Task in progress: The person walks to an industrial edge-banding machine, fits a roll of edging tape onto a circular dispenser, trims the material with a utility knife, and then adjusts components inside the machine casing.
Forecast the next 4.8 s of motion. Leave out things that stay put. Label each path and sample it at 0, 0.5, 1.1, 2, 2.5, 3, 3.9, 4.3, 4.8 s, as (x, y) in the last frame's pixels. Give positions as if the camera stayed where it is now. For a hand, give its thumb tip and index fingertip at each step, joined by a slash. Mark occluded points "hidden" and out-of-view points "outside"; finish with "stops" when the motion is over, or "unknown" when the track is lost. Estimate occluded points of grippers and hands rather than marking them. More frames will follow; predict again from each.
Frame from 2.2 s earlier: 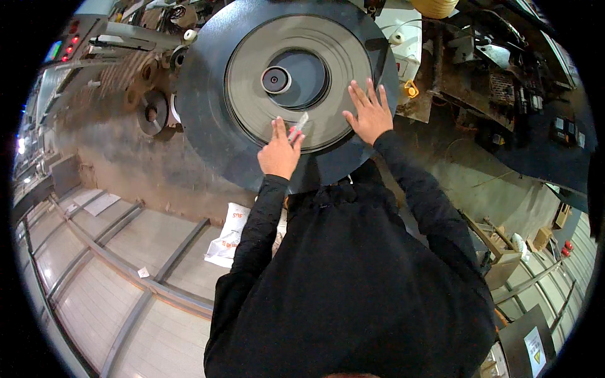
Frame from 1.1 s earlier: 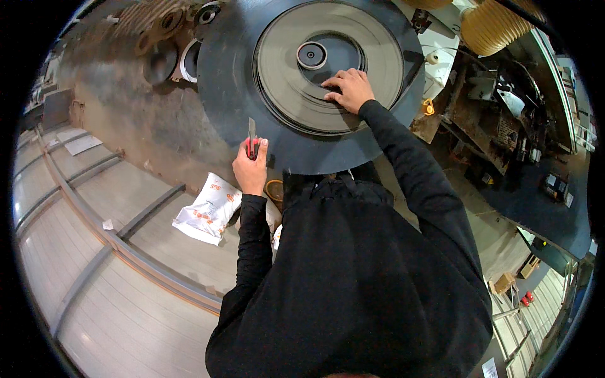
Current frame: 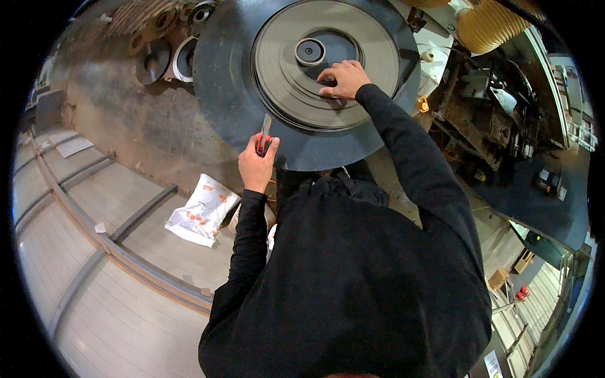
red and black utility knife: (264, 137) (258, 133) (246, 129) (250, 128) (286, 84) (276, 81) (281, 86) (282, 82) (281, 81)
left hand: (277, 138)/(264, 137) (270, 133)/(260, 133) (257, 130)/(248, 129) (262, 127)/(252, 126) (293, 66)/(294, 75) (275, 66)/(290, 66) (300, 78)/(296, 81) stops
right hand: (321, 94)/(322, 80) (318, 92)/(324, 79) (321, 93)/(325, 82) (326, 84)/(326, 68) (320, 91)/(318, 73) (308, 97)/(308, 78) (311, 106)/(310, 87) (316, 103)/(320, 84) (371, 88)/(352, 89)

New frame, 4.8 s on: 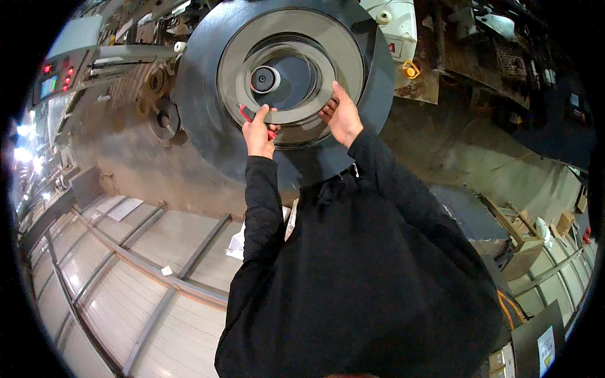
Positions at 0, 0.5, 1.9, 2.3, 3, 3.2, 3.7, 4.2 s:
red and black utility knife: (251, 118) (244, 118) (249, 122) (252, 117) (241, 140) (236, 136) (240, 167) (244, 162)
small coil of grey edging tape: (285, 83) (282, 82) (285, 86) (287, 85) (270, 101) (268, 92) (262, 127) (267, 125)
left hand: (265, 105)/(268, 109) (259, 106)/(262, 110) (265, 111)/(265, 112) (270, 108)/(270, 110) (255, 129)/(255, 129) (250, 126)/(249, 126) (251, 156)/(251, 155) (256, 152)/(256, 151)
right hand: (338, 83)/(322, 92) (338, 61)/(310, 69) (331, 60)/(315, 74) (329, 57)/(312, 68) (313, 70)/(299, 87) (311, 62)/(296, 80) (295, 96)/(286, 114) (303, 96)/(310, 93)

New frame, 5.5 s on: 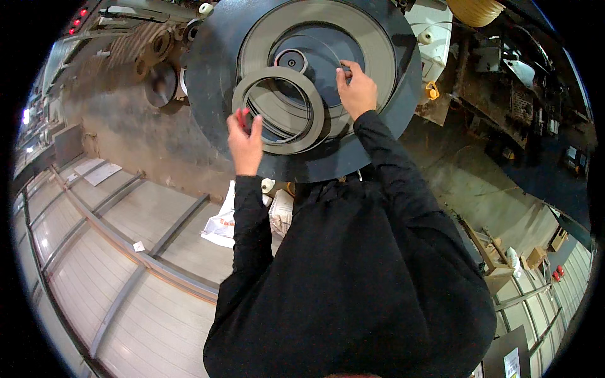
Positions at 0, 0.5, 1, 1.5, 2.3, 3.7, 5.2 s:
red and black utility knife: (246, 119) (321, 61) (317, 60) (319, 58) (320, 52) (333, 45) (333, 41)
left hand: (260, 116)/(246, 112) (320, 68)/(312, 62) (315, 67)/(307, 61) (316, 65)/(309, 59) (315, 57)/(312, 49) (320, 48)/(329, 38) (330, 53)/(333, 33)
right hand: (339, 71)/(344, 65) (337, 68)/(342, 67) (337, 62)/(341, 65) (338, 58)/(342, 62) (340, 57)/(349, 60) (341, 65)/(340, 59) (333, 76)/(330, 66)

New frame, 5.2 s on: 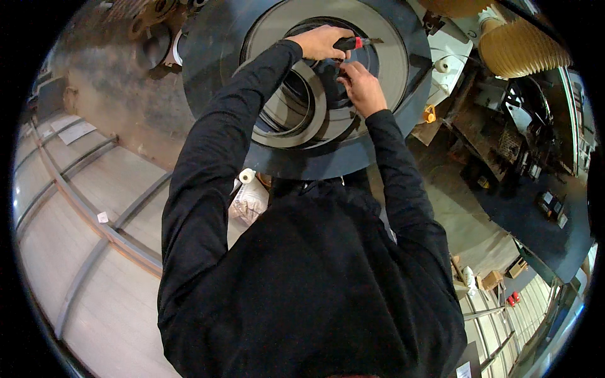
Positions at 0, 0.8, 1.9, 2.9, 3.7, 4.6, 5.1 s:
red and black utility knife: (352, 43) (349, 54) (345, 30) (371, 112) (439, 106) (436, 93) (440, 101)
small coil of grey edging tape: (280, 101) (280, 101) (280, 101) (280, 101) (278, 98) (257, 100) (236, 99)
left hand: (345, 55)/(353, 36) (342, 61)/(356, 54) (343, 38)/(347, 26) (377, 111)/(381, 102) (358, 149)/(355, 138) (303, 142)/(291, 129) (277, 145)/(259, 133)
right hand: (341, 79)/(341, 68) (352, 79)/(359, 76) (364, 82)/(363, 81) (371, 132)/(373, 124) (430, 104)/(436, 112) (429, 93)/(433, 101) (434, 96)/(443, 101)

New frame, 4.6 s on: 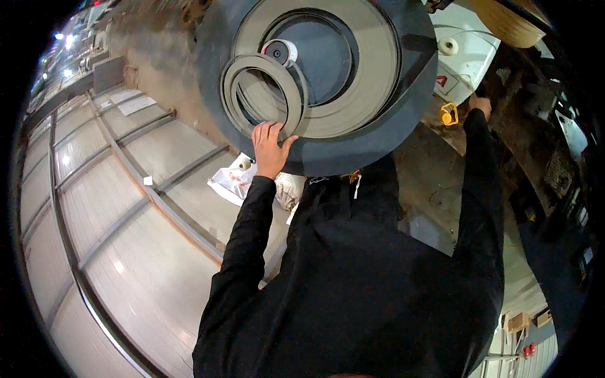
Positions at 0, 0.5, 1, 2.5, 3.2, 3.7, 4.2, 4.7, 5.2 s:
small coil of grey edging tape: (262, 96) (242, 96) (192, 186) (199, 168) (171, 144) (159, 132) (132, 103) (121, 87) (113, 75)
left hand: (295, 138)/(281, 125) (263, 141)/(248, 129) (181, 197)/(187, 195) (188, 174)/(192, 173) (201, 157)/(204, 159) (157, 129)/(160, 130) (127, 109)/(127, 106) (129, 94)/(131, 94) (111, 75)/(113, 76)
right hand: (471, 90)/(478, 101) (474, 94)/(487, 102) (471, 94)/(481, 99) (318, 163)/(326, 157) (190, 66)/(198, 62) (166, 71)/(172, 68) (157, 64)/(162, 61) (110, 51)/(111, 49) (128, 41)/(130, 40)

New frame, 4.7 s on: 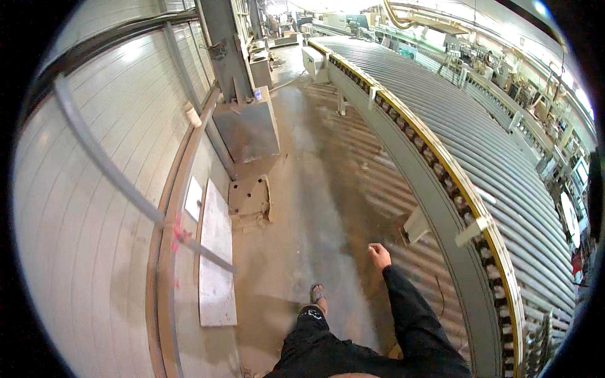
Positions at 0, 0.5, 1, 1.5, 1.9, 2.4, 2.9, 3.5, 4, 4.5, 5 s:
small coil of grey edging tape: (271, 297) (276, 209) (290, 183) (283, 127) (282, 104) (275, 88) (270, 78) (273, 68) (275, 61) (277, 55) (282, 46)
left hand: (277, 357)/(278, 361) (279, 218)/(277, 220) (289, 181)/(289, 185) (285, 126)/(285, 130) (283, 104)/(282, 107) (276, 96)/(276, 99) (272, 77)/(271, 79) (277, 73)/(277, 74) (276, 61)/(275, 62) (276, 55)/(277, 56) (280, 46)/(281, 46)
right hand: (369, 248)/(370, 245) (370, 257)/(372, 262) (348, 124)/(350, 126) (349, 136)/(350, 138) (329, 109)/(331, 109) (304, 68)/(304, 69) (307, 83)/(308, 84) (299, 53)/(299, 55) (300, 66)/(300, 67) (302, 46)/(303, 47) (303, 56)/(304, 56)

